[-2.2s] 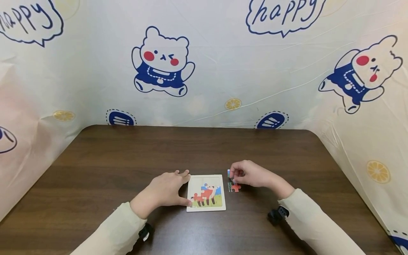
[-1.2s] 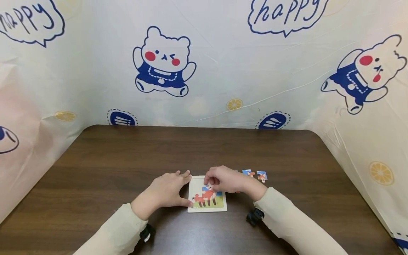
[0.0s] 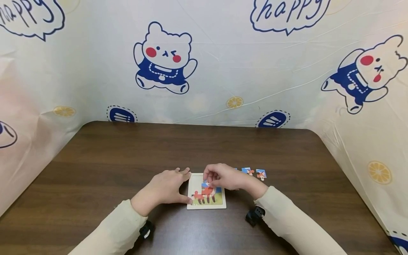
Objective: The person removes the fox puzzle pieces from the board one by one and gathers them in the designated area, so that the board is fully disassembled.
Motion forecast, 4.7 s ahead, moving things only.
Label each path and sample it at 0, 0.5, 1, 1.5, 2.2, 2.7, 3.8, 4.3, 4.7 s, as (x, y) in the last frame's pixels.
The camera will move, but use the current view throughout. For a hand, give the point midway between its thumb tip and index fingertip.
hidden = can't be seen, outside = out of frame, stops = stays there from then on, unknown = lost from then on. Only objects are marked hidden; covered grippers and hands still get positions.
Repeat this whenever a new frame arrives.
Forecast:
orange and blue fox body puzzle piece: (207, 188) (207, 189) (215, 188) (226, 186) (245, 186) (249, 186) stops
right hand: (201, 184) (201, 183) (210, 182) (221, 181) (240, 180) (245, 180) (236, 178) (215, 182) (207, 189)

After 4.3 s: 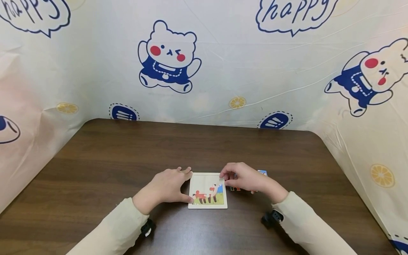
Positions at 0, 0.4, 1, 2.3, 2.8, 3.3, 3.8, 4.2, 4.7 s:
white and blue fox face puzzle piece: (218, 188) (218, 188) (217, 188) (222, 188) (231, 188) (245, 187) (259, 187) (266, 188) (268, 188)
right hand: (217, 182) (209, 189) (208, 190) (214, 187) (223, 187) (237, 186) (251, 185) (257, 186) (259, 186)

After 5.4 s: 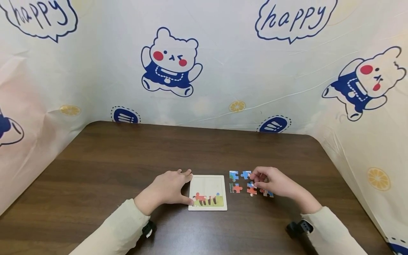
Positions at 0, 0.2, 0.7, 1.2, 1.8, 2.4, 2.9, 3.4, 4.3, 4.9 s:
orange and green fox tail corner piece: (198, 200) (198, 200) (198, 200) (198, 200) (198, 199) (198, 198) (199, 199) (210, 199) (234, 198) (239, 201)
right hand: (247, 184) (236, 183) (206, 189) (193, 198) (193, 198) (192, 196) (193, 195) (204, 194) (228, 194) (232, 198)

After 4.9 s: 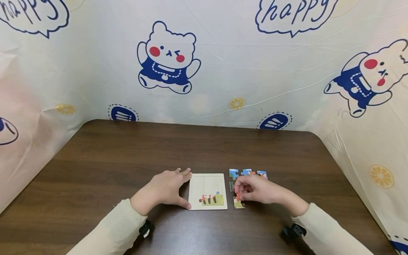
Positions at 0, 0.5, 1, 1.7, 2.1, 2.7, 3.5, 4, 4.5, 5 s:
green fox legs puzzle piece: (207, 200) (207, 200) (207, 200) (207, 200) (207, 200) (207, 201) (211, 202) (223, 201) (240, 201) (253, 203)
right hand: (232, 197) (230, 194) (210, 195) (205, 201) (205, 200) (205, 200) (209, 199) (221, 199) (238, 198) (249, 200)

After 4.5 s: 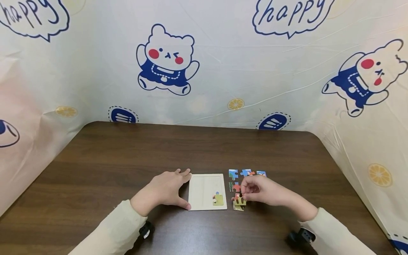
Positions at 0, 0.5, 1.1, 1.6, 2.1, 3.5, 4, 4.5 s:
green fox legs puzzle piece: (240, 201) (252, 203) (256, 205) stops
right hand: (238, 198) (249, 200) (252, 201) (253, 200) (238, 195) (211, 203) (209, 198) (212, 197)

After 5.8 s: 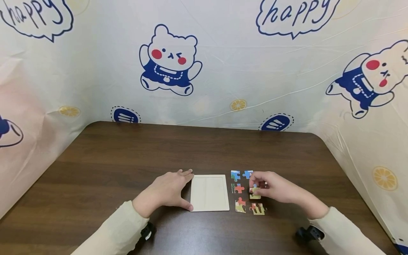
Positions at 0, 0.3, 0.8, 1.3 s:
green corner piece with blue tab: (255, 193) (265, 193) (274, 201) (275, 207)
right hand: (247, 191) (256, 191) (264, 199) (265, 205)

